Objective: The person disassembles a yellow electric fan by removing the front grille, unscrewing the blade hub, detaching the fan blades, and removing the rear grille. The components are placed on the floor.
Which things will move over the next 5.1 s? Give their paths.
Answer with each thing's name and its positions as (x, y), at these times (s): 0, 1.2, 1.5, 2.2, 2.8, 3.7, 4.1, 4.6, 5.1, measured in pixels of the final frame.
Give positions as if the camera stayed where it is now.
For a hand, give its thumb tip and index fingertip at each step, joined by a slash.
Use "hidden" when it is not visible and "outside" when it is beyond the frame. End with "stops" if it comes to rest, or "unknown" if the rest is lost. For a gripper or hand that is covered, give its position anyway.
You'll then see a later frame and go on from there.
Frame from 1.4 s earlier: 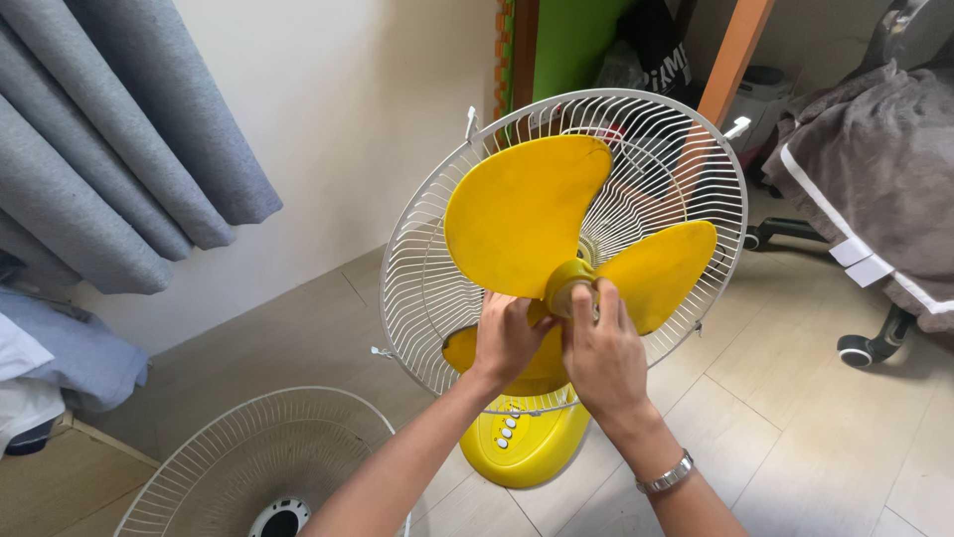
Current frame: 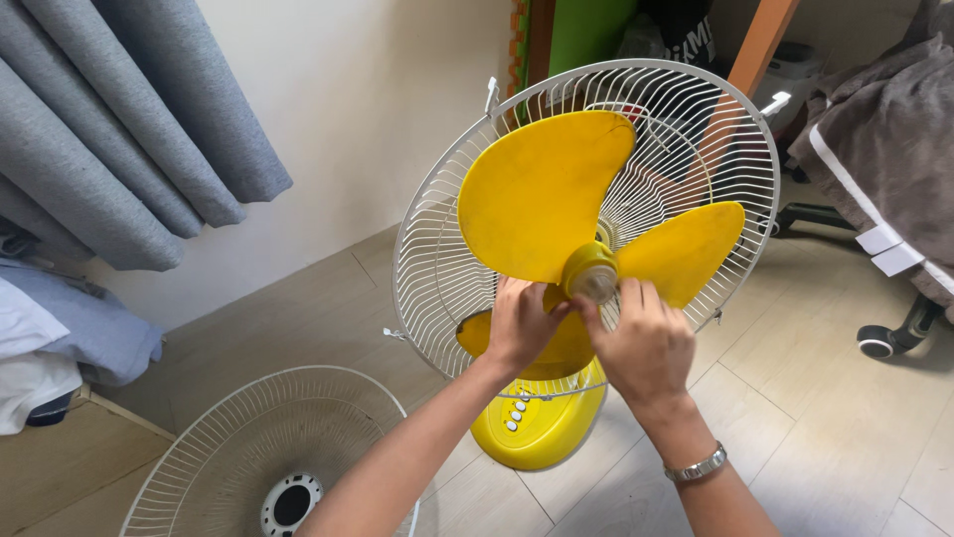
translucent blade hub cap: (595, 283) (599, 286) (596, 286) (602, 291) (598, 291) (636, 324) (657, 306) (680, 315) (655, 448)
left hand: (571, 306)/(561, 275) (572, 308)/(561, 277) (573, 308)/(562, 280) (571, 310)/(564, 280) (575, 310)/(561, 283) (573, 287)/(562, 276) (583, 326)/(560, 301) (561, 289)/(548, 278) (567, 272)/(588, 235)
right hand: (579, 300)/(619, 296) (577, 311)/(585, 269) (580, 312)/(628, 289) (576, 295)/(626, 287) (573, 316)/(586, 277) (607, 320)/(643, 313) (627, 309)/(667, 287) (647, 317)/(695, 286) (642, 455)/(671, 429)

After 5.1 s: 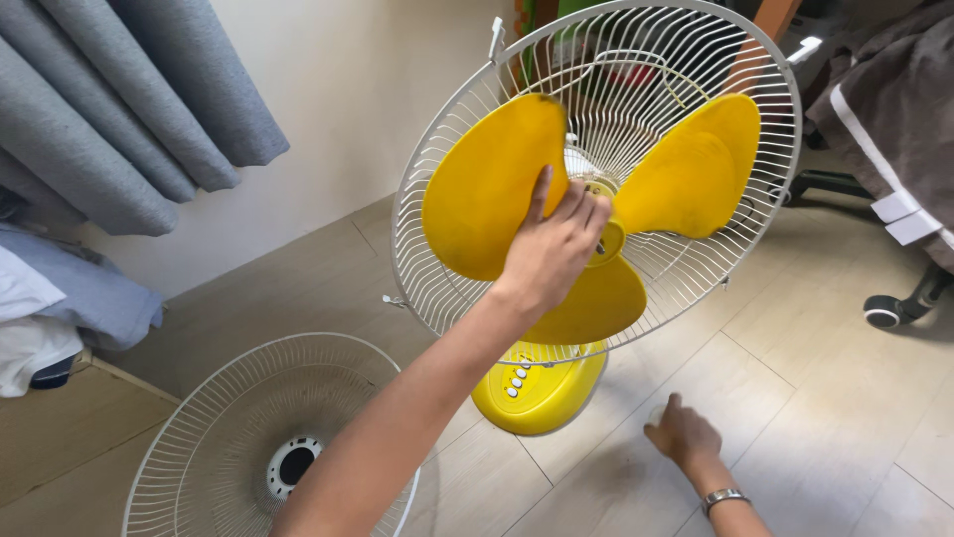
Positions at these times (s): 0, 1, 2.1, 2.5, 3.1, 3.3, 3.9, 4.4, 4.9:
yellow three-blade fan propeller: (599, 236) (599, 241) (599, 243) (599, 238) (616, 264) (628, 290) (653, 320) (641, 323) (644, 317)
translucent blade hub cap: (659, 416) (635, 469) stops
yellow fan body with rear grille: (596, 201) (596, 201) (596, 201) (586, 206) (571, 236) (576, 267) (587, 275) (569, 264) (563, 255)
left hand: (576, 237)/(600, 199) (574, 255)/(596, 202) (549, 223)/(534, 214) (452, 112)/(451, 134) (502, 182)/(497, 172) (552, 241)/(535, 217) (573, 339)/(543, 294) (557, 337)/(527, 292) (559, 338)/(524, 288)
right hand: (645, 423)/(676, 399) (603, 269)/(610, 267) (566, 280)/(642, 217) (562, 286)/(618, 183) (611, 321)/(654, 280) (604, 328)/(669, 241) (594, 395)/(597, 372) (611, 392)/(668, 337) (613, 354)/(680, 307)

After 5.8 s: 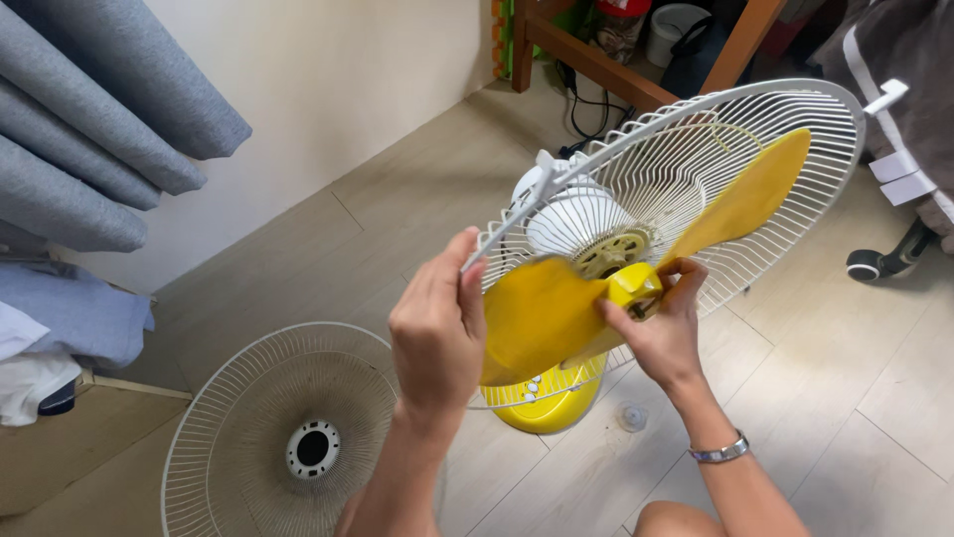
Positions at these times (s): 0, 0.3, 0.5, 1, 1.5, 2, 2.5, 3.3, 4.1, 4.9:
yellow three-blade fan propeller: (632, 286) (621, 295) (622, 296) (616, 306) (630, 318) (677, 365) (729, 413) (734, 447) (714, 430) (742, 467)
yellow fan body with rear grille: (611, 251) (614, 260) (623, 265) (626, 282) (615, 281) (612, 282) (627, 257) stops
left hand: (480, 260)/(470, 233) (440, 243)/(437, 220) (439, 243)/(437, 221) (487, 255)/(433, 211) (469, 261)/(451, 220) (460, 274)/(460, 230) (585, 290)/(573, 278) (571, 249)/(576, 255) (553, 247)/(558, 249) (568, 250)/(578, 258)
right hand: (606, 303)/(662, 271) (611, 331)/(657, 270) (632, 323)/(659, 275) (616, 317)/(657, 274) (634, 331)/(666, 287) (687, 384)/(726, 343) (726, 428)/(760, 379) (735, 451)/(740, 428) (729, 442)/(729, 428) (744, 467)/(788, 495)

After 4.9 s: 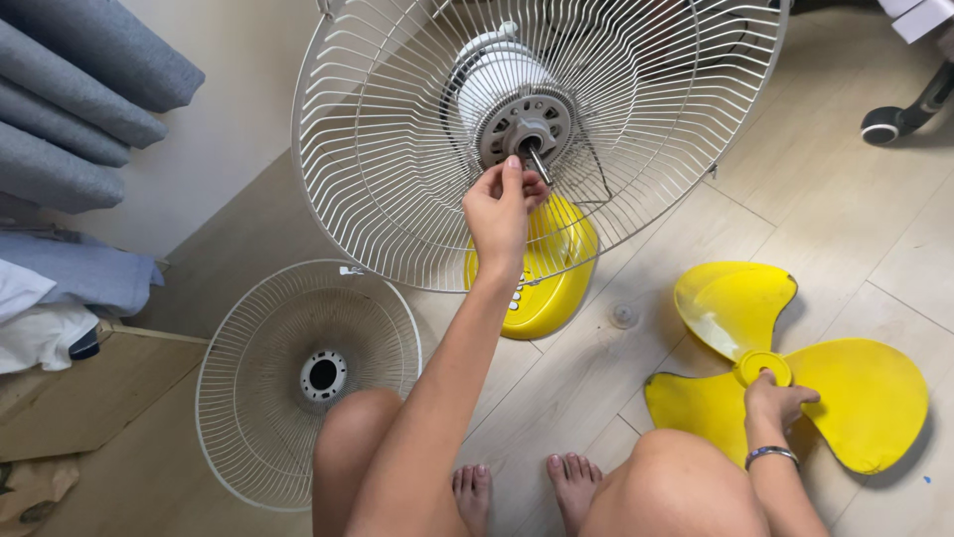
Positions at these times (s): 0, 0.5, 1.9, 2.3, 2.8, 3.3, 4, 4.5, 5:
yellow three-blade fan propeller: (765, 371) (771, 326) (710, 319) (679, 320) stops
left hand: (512, 158)/(527, 166) (533, 168)/(542, 169) (547, 184)/(552, 194) (550, 184)/(554, 193) (562, 186)/(563, 196) (566, 195)/(567, 210) (550, 189)/(563, 192) (566, 175)/(583, 178) (566, 183)/(576, 190)
right hand: (765, 370)/(816, 393) (744, 338)/(798, 326) (619, 306)/(624, 279) (577, 184)/(582, 139) (546, 160)/(564, 137) (570, 168)/(580, 189) (597, 165)/(589, 175) (598, 176)/(594, 183) (620, 142)/(616, 157)

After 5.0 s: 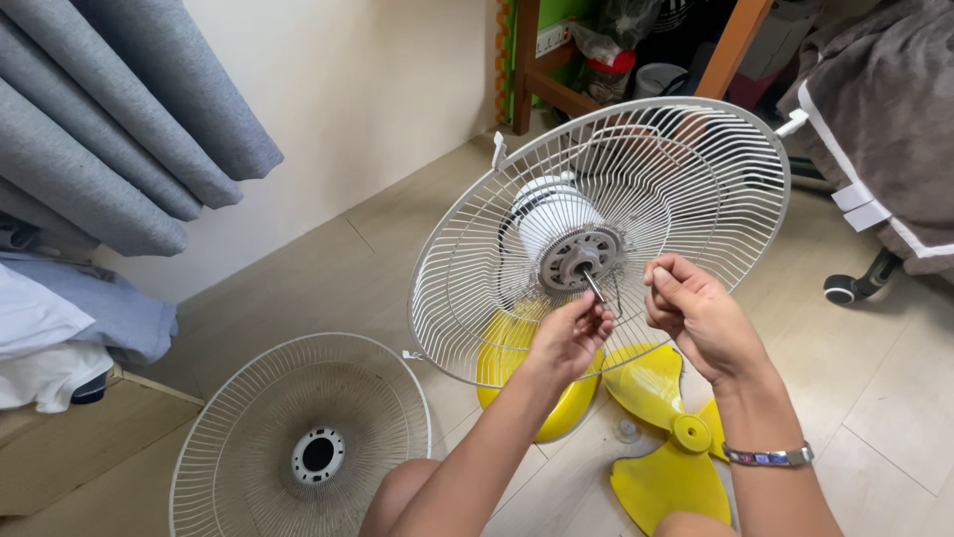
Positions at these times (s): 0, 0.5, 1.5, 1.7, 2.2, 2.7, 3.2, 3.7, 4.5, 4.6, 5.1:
left hand: (589, 292)/(598, 300) (596, 317)/(609, 311) (605, 376)/(606, 378) (595, 386)/(603, 381) (609, 504)/(606, 499) (597, 493)/(601, 484) (616, 432)/(603, 419) (568, 261)/(582, 271) (553, 273)/(560, 274) (549, 274)/(557, 279) (591, 344)/(599, 360)
right hand: (659, 274)/(654, 285) (652, 282)/(636, 286) (636, 342)/(614, 340) (623, 305)/(617, 300) (610, 284)/(607, 290) (577, 268)/(591, 274) (587, 277)/(578, 290) (584, 294)/(577, 307) (594, 292)/(594, 287) (596, 287)/(590, 286) (593, 264)/(584, 277)

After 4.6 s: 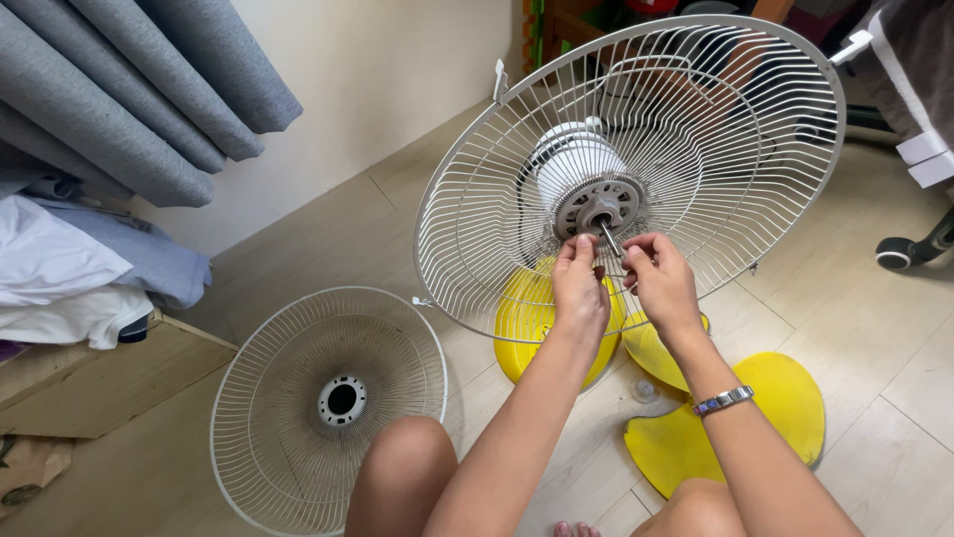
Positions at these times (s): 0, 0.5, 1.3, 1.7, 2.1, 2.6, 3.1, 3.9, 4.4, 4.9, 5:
left hand: (581, 236)/(589, 240) (622, 310)/(630, 326) (599, 245)/(608, 257) (603, 259)/(613, 273) (595, 252)/(610, 260) (597, 224)/(605, 229) (595, 226)/(596, 227) (596, 255)/(602, 264) (591, 232)/(599, 238) (597, 218)/(602, 225) (595, 219)/(600, 224)
right hand: (632, 250)/(624, 249) (630, 225)/(619, 239) (627, 223)/(627, 229) (648, 211)/(642, 228) (669, 206)/(658, 219) (646, 215)/(638, 230) (615, 228)/(604, 245) (615, 223)/(620, 237) (638, 209)/(636, 233) (630, 229)/(628, 252) (631, 228)/(627, 250)

